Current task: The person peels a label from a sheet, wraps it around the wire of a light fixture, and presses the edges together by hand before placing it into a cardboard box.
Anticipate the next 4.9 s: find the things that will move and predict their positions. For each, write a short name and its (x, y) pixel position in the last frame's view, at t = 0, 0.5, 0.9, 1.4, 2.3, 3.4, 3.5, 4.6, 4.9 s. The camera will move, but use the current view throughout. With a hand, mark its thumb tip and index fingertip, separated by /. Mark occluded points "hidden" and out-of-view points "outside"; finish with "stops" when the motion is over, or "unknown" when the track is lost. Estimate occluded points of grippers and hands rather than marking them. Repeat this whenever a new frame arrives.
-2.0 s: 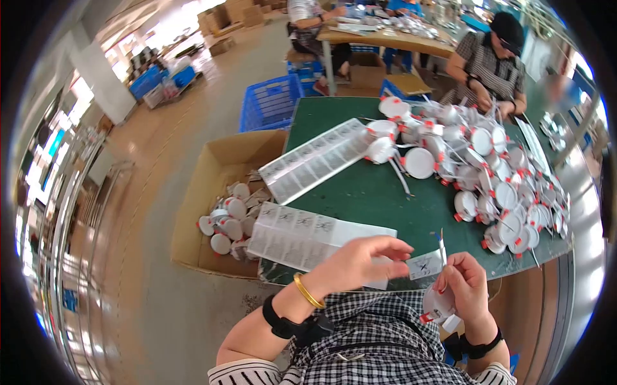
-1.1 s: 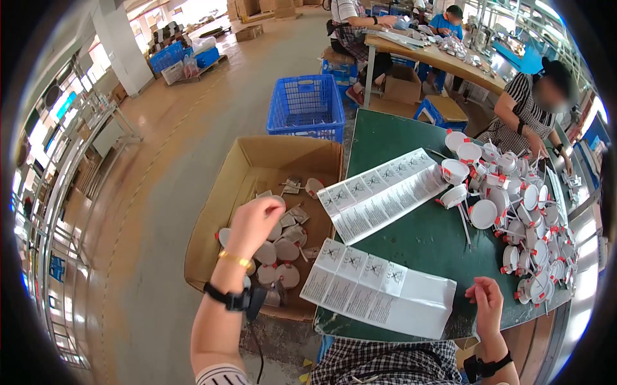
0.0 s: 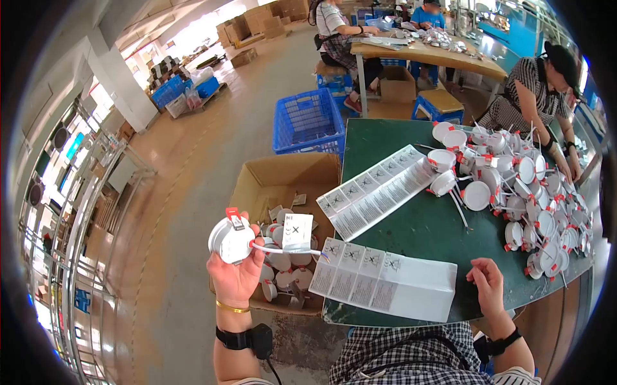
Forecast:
white round light fixture with red clips: (232, 240) (249, 250) hidden hidden hidden hidden hidden hidden hidden
white round light fixture with red clips: (443, 183) (443, 183) (443, 183) (438, 192) (485, 295) (487, 285) stops
printed silver label: (387, 282) (387, 282) (387, 282) (387, 282) (387, 282) (387, 282) (388, 283) (395, 293) (385, 304)
left hand: (209, 247)/(240, 213) (254, 261)/(243, 236) (265, 254)/(259, 238) (356, 309)/(360, 304) (487, 317)/(495, 304) (461, 286)/(464, 276) (417, 264)/(420, 258) (398, 278)/(399, 277) (375, 315)/(374, 312)
right hand: (476, 270)/(473, 264) (479, 267)/(474, 261) (485, 215)/(482, 203) (465, 233)/(462, 228) (508, 276)/(506, 271) (514, 268)/(525, 248) (455, 302)/(461, 277) unknown

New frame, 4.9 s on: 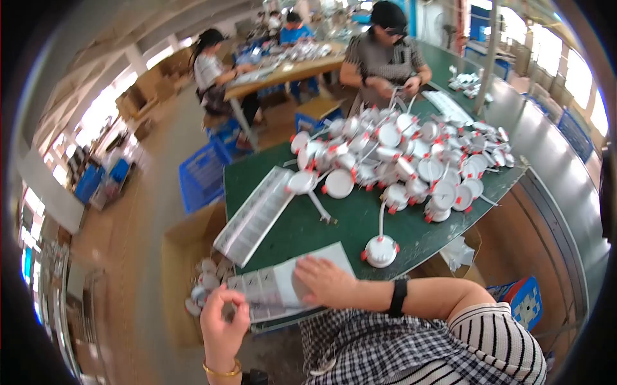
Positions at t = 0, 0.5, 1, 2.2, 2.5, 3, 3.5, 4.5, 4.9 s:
white round light fixture with red clips: (381, 251) (381, 251) (381, 251) (382, 302) (381, 302) (383, 301) (383, 301) (399, 277) (417, 276)
printed silver label: (262, 298) (347, 273) (391, 278) (359, 261) (359, 260) (361, 259) (362, 259) (371, 250) (393, 252)
left hand: (248, 306)/(242, 303) (315, 284)/(311, 274) (384, 286)/(380, 272) (356, 257)/(352, 254) (357, 256)/(353, 254) (358, 255)/(354, 253) (358, 255)/(354, 254) (375, 252)/(368, 241) (380, 253)/(375, 248)
right hand: (308, 297)/(299, 270) (378, 260)/(363, 261) (402, 261)/(393, 258) (379, 277)/(377, 279) (379, 277)/(377, 278) (380, 277)/(379, 278) (381, 278)/(380, 278) (392, 256)/(395, 247) (417, 249)/(413, 244)

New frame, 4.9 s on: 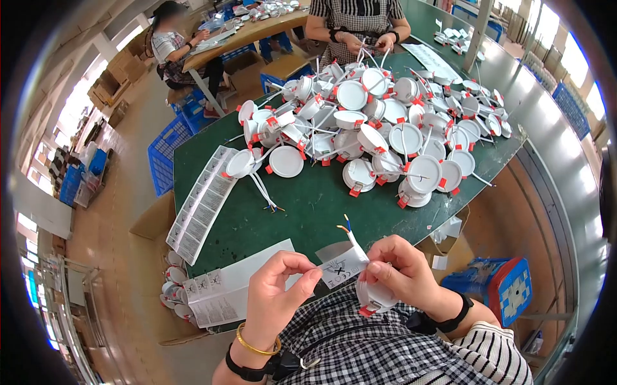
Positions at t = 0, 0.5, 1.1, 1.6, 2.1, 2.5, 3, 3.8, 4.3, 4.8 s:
white round light fixture with red clips: (376, 294) (372, 297) (374, 297) (375, 300) (373, 301) (368, 298) (377, 300) (383, 302) (373, 300) (257, 286)
printed silver label: (341, 266) (342, 267) (346, 266) (349, 264) (347, 259) (343, 255) (343, 256) (338, 265) (326, 275) (224, 277)
left hand: (316, 276)/(310, 269) (306, 271)/(303, 264) (323, 275)/(318, 268) (328, 272)/(320, 268) (325, 266)/(316, 264) (316, 258)/(299, 247) (346, 261)/(343, 259) (351, 278)/(350, 279) (321, 282)/(324, 278) (207, 284)/(208, 278)
right hand: (372, 268)/(368, 259) (375, 270)/(371, 261) (379, 273)/(375, 263) (379, 273)/(378, 265) (377, 267)/(374, 262) (374, 259)/(371, 257) (370, 265)/(368, 261) (361, 275)/(359, 272) (351, 270)/(347, 269) (246, 249)/(242, 244)

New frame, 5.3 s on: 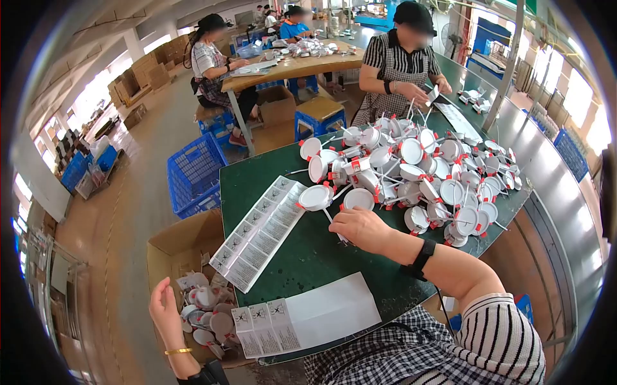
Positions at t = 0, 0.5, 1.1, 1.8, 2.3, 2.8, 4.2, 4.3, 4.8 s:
white round light fixture with red clips: (315, 197) (402, 288) (412, 279) (409, 276) (409, 276) (409, 276) (409, 276) (409, 276) (408, 328)
printed silver label: (283, 325) (283, 325) (283, 325) (283, 325) (283, 325) (287, 333) (413, 290) (415, 286) (397, 285)
left hand: (167, 288)/(169, 282) (373, 318)/(373, 303) (418, 290)/(417, 274) (398, 293)/(398, 282) (274, 307)/(275, 303) (276, 311)/(276, 312) (414, 307)/(408, 299) (416, 303)/(409, 293) (402, 293)/(395, 286)
right hand: (345, 233)/(330, 227) (408, 254)/(401, 250) (421, 259)/(420, 258) (417, 271)/(418, 250) (314, 336)/(300, 310) unknown

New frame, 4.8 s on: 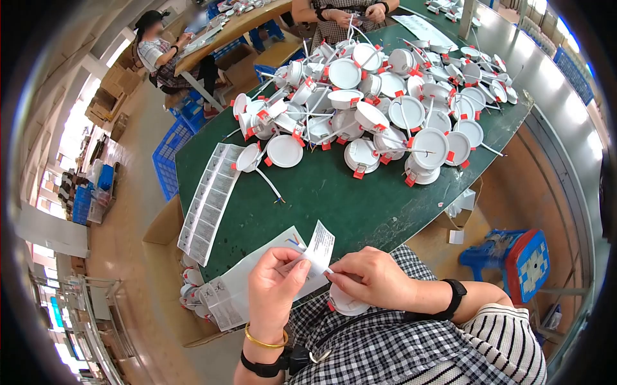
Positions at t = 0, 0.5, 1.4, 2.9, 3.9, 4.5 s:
white round light fixture with red clips: (349, 298) (348, 302) (351, 301) (373, 286) (368, 288) (360, 280)
printed silver label: (317, 250) (319, 250) hidden (332, 260) (339, 261) (331, 242)
right hand: (335, 278)/(336, 276) (335, 281)/(336, 277) (338, 281)/(337, 278) (364, 265)/(358, 257) (368, 270)/(364, 262) (357, 248)/(353, 245)

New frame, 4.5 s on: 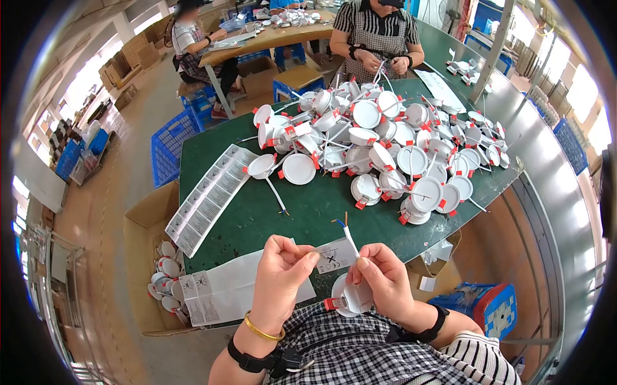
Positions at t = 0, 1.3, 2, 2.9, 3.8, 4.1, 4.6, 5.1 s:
white round light fixture with red clips: (352, 295) (367, 298) (365, 293) (149, 251) hidden hidden hidden hidden
white round light fixture with red clips: (261, 167) (261, 167) (261, 167) (261, 167) (361, 249) (358, 252) (355, 255) (342, 252)
printed silver label: (335, 255) (339, 264) (334, 261) (137, 243) hidden hidden hidden hidden
left hand: (310, 256)/(299, 249) (340, 262)/(333, 260) (334, 263)/(332, 266) (134, 248)/(135, 246) (353, 292)/(354, 258) (365, 275)/(368, 243) (357, 263)/(353, 246) (326, 273)/(320, 260)
right hand: (361, 262)/(356, 260) (362, 264)/(358, 266) (353, 267)/(353, 266) (287, 212)/(272, 210) (356, 205)/(349, 198) (363, 197)/(354, 192) (351, 225)/(344, 212) (354, 221)/(346, 201)

